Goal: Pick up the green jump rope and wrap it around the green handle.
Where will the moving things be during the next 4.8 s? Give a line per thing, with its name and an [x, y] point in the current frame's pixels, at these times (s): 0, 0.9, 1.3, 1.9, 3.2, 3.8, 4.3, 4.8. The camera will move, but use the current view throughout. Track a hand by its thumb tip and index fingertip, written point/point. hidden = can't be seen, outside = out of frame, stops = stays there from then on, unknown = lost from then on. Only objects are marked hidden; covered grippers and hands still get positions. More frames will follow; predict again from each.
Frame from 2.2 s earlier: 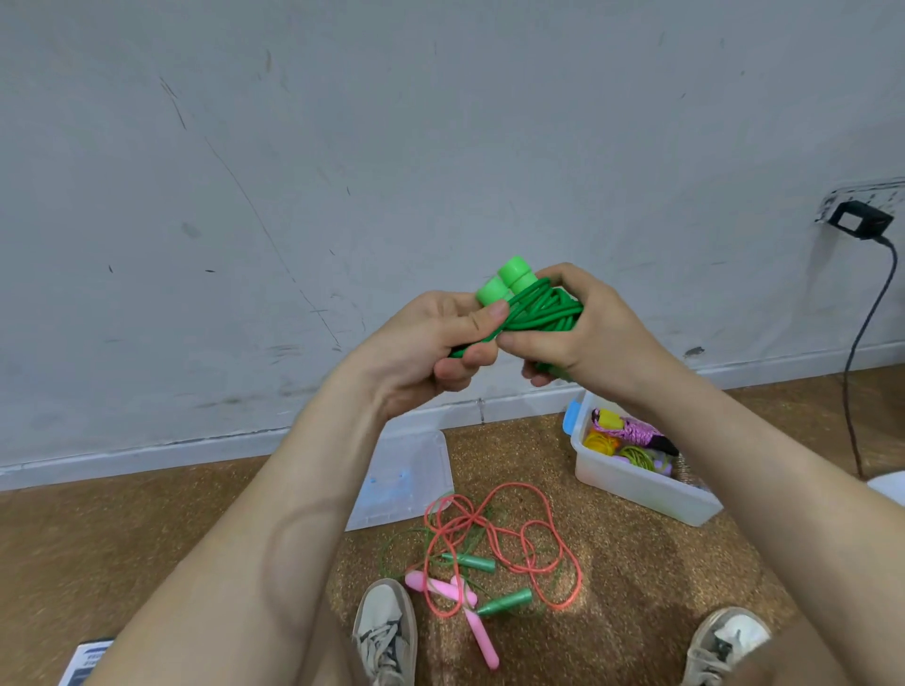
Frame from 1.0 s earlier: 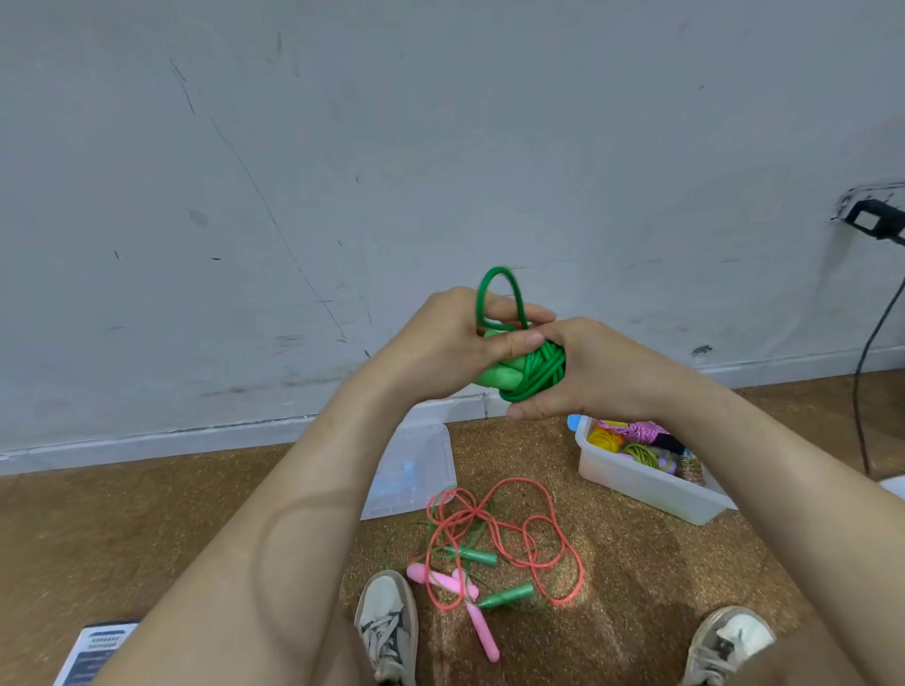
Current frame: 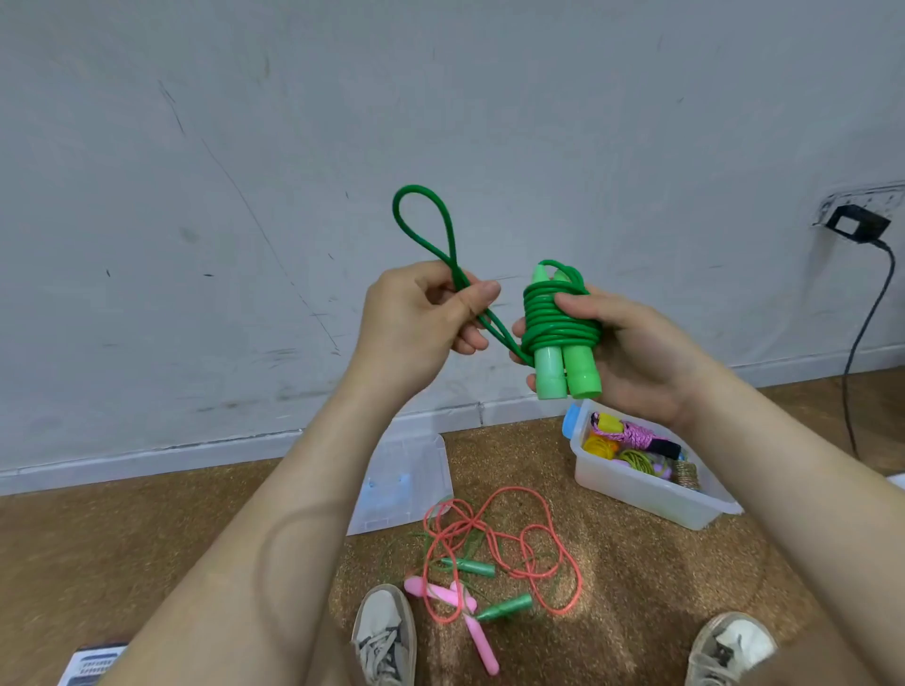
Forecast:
thick green jump rope with light green handles: [560, 322] [530, 417] [512, 387] [549, 366] [535, 367] [548, 334] [528, 336] [523, 335]
left hand: [490, 288]/[486, 295] [547, 404]/[528, 375] [533, 376]/[513, 350] [533, 362]/[520, 345] [496, 363]/[470, 395] [496, 324]/[503, 308] [466, 283]/[469, 263] [456, 298]/[479, 267]
right hand: [550, 310]/[521, 299] [510, 459]/[507, 406] [505, 429]/[496, 381] [528, 342]/[513, 360] [532, 389]/[501, 336] [522, 356]/[528, 305] [504, 351]/[510, 301] [509, 356]/[502, 296]

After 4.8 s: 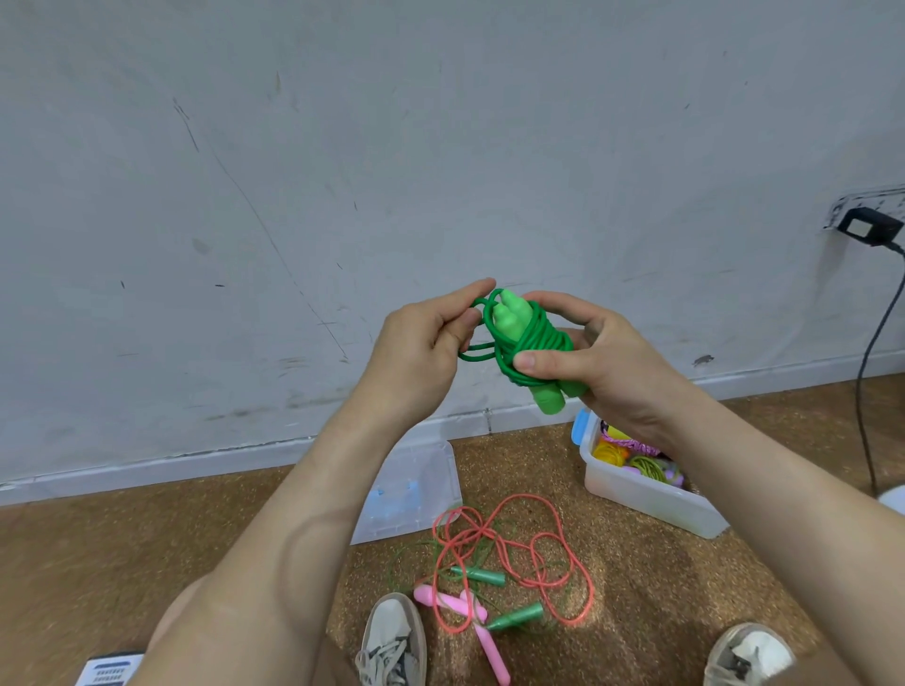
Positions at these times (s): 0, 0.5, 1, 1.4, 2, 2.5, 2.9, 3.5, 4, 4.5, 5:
thick green jump rope with light green handles: [532, 344] [521, 356] [524, 348] [519, 359] [518, 367] [523, 362] [527, 341] [535, 373] [535, 372] [549, 403] [602, 344]
left hand: [465, 308]/[487, 276] [458, 333]/[486, 291] [454, 330]/[490, 302] [447, 336]/[465, 323] [466, 359]/[474, 358] [518, 331]/[477, 349] [495, 306]/[467, 327] [511, 299]/[496, 324] [476, 289]/[481, 308] [551, 339]/[534, 342] [587, 330]/[597, 344]
right hand: [519, 366]/[510, 305] [494, 386]/[498, 321] [497, 375]/[507, 316] [494, 392]/[493, 323] [495, 410]/[477, 333] [504, 378]/[479, 332] [505, 369]/[503, 314] [514, 412]/[504, 328] [499, 402]/[497, 353] [538, 440]/[538, 373] [584, 368]/[572, 327]

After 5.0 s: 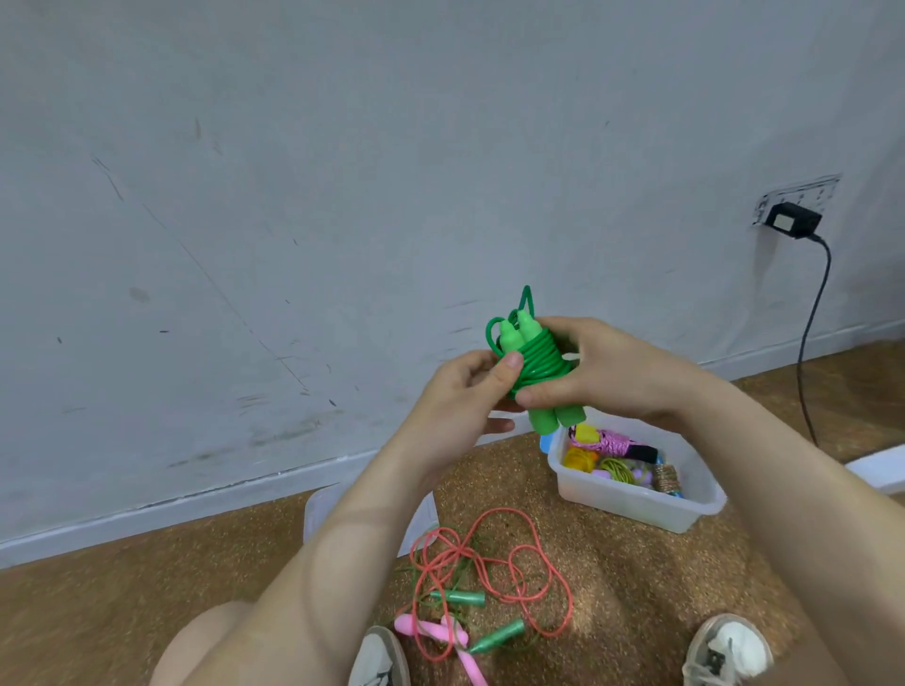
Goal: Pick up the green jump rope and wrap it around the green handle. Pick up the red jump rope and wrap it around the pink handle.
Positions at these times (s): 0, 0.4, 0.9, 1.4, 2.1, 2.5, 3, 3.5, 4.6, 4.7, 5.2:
thick green jump rope with light green handles: [537, 365] [607, 355] [629, 420] [661, 485] stops
red jump rope with pink handles: [472, 587] [472, 587] [472, 587] [472, 587] [472, 587] [476, 551] [476, 516] [451, 492] [447, 493] [437, 461] [368, 447]
thin green jump rope with dark green handles: [471, 608] [471, 608] [471, 608] [471, 608] [471, 608] [492, 610] [461, 534] [413, 565] [389, 601] stops
left hand: [514, 356]/[528, 367] [605, 325]/[609, 330] [626, 435]/[614, 409] [604, 460]/[628, 455] [456, 626]/[451, 581] [468, 662]/[473, 579] [424, 541]/[425, 504] [423, 407]/[436, 408] [523, 395]/[510, 435] [467, 319]/[461, 359] [305, 331]/[306, 332]
right hand: [513, 394]/[502, 354] [619, 322]/[632, 282] [641, 415]/[642, 411] [650, 459]/[641, 459] [542, 611]/[500, 591] [560, 525]/[567, 535] [481, 424]/[476, 425] [501, 389]/[486, 382] [508, 221]/[485, 228] [479, 269]/[451, 300] [492, 439]/[499, 439]

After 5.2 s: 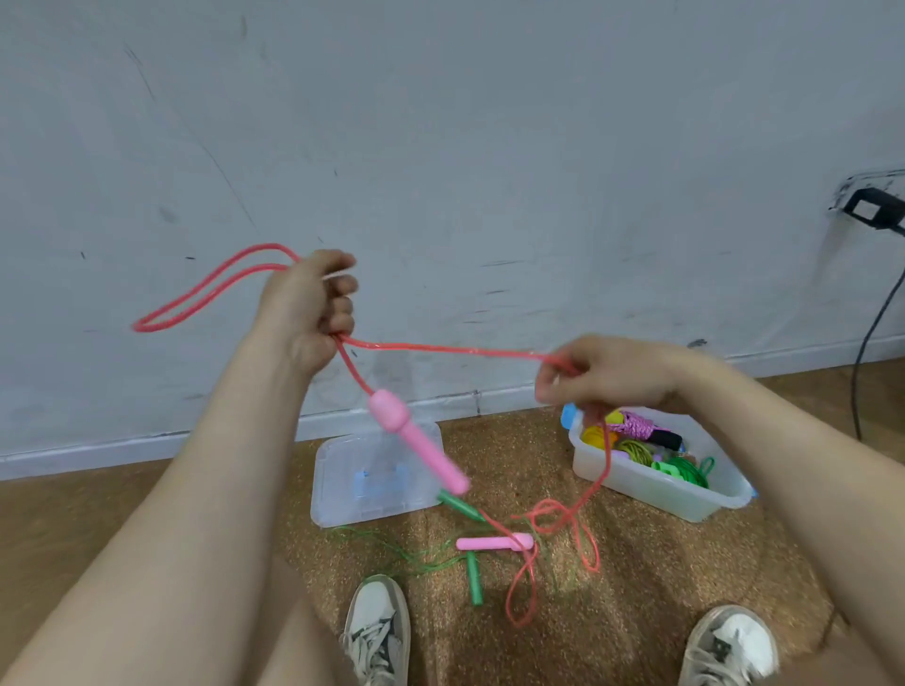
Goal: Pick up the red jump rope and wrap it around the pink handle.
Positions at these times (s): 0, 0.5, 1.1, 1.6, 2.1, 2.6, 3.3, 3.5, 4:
red jump rope with pink handles: [410, 396] [521, 437] [391, 339] [409, 368] [461, 351] [432, 329] [474, 343] [499, 379] [494, 373]
left hand: [348, 266]/[350, 266] [528, 317]/[527, 344] [250, 213]/[266, 217] [401, 293]/[391, 328] [423, 284]/[422, 295] [395, 271]/[396, 257] [351, 278]/[341, 349] [439, 301]/[456, 372] [473, 295]/[504, 314]
right hand: [538, 403]/[545, 404] [597, 230]/[582, 235] [524, 431]/[532, 440] [492, 307]/[496, 344] [505, 272]/[512, 310] [489, 365]/[481, 346] [457, 318]/[454, 350] [467, 296]/[459, 321] [465, 287]/[484, 342]

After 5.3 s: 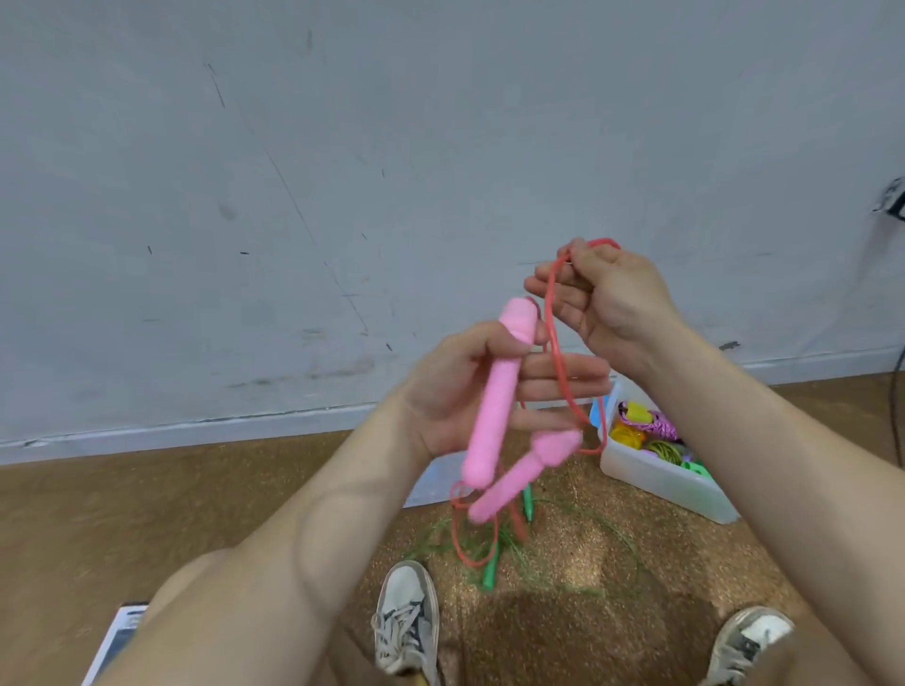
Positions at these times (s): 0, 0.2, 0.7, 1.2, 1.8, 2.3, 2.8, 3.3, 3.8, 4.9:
red jump rope with pink handles: [512, 410] [537, 377] [507, 320] [561, 332] [536, 364] [520, 328] [553, 281] [558, 363] [505, 435] [579, 292]
left hand: [533, 365]/[563, 352] [540, 326]/[538, 309] [461, 248]/[460, 257] [565, 298]/[571, 322] [521, 267]/[537, 271] [456, 238]/[471, 297] [516, 287]/[529, 307] [540, 350]/[555, 340] [543, 428]/[518, 400] [558, 349]/[549, 349]
right hand: [570, 240]/[557, 254] [592, 253]/[550, 290] [526, 331]/[522, 358] [550, 293]/[528, 324] [506, 381]/[500, 394] [511, 348]/[509, 371] [521, 316]/[539, 321] [566, 370]/[574, 363] [526, 430]/[530, 413] [607, 332]/[616, 333]

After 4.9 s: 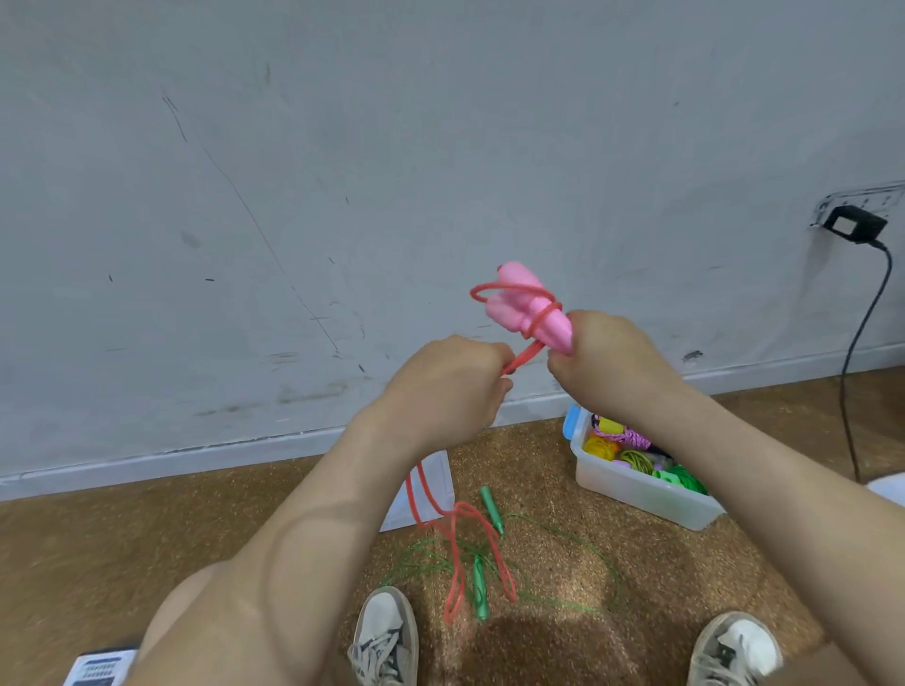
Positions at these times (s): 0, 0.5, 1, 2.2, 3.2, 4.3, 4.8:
red jump rope with pink handles: [532, 311] [479, 441] [484, 378] [512, 412] [492, 382] [531, 400] [489, 450]
left hand: [512, 366]/[506, 367] [497, 392]/[503, 389] [459, 368]/[464, 379] [520, 379]/[514, 373] [499, 389]/[517, 390] [533, 384]/[528, 372] [511, 431]/[500, 422]
right hand: [561, 349]/[569, 349] [518, 410]/[500, 408] [523, 405]/[521, 392] [550, 406]/[536, 394] [518, 427]/[535, 415] [564, 403]/[555, 395] [519, 429]/[528, 425]

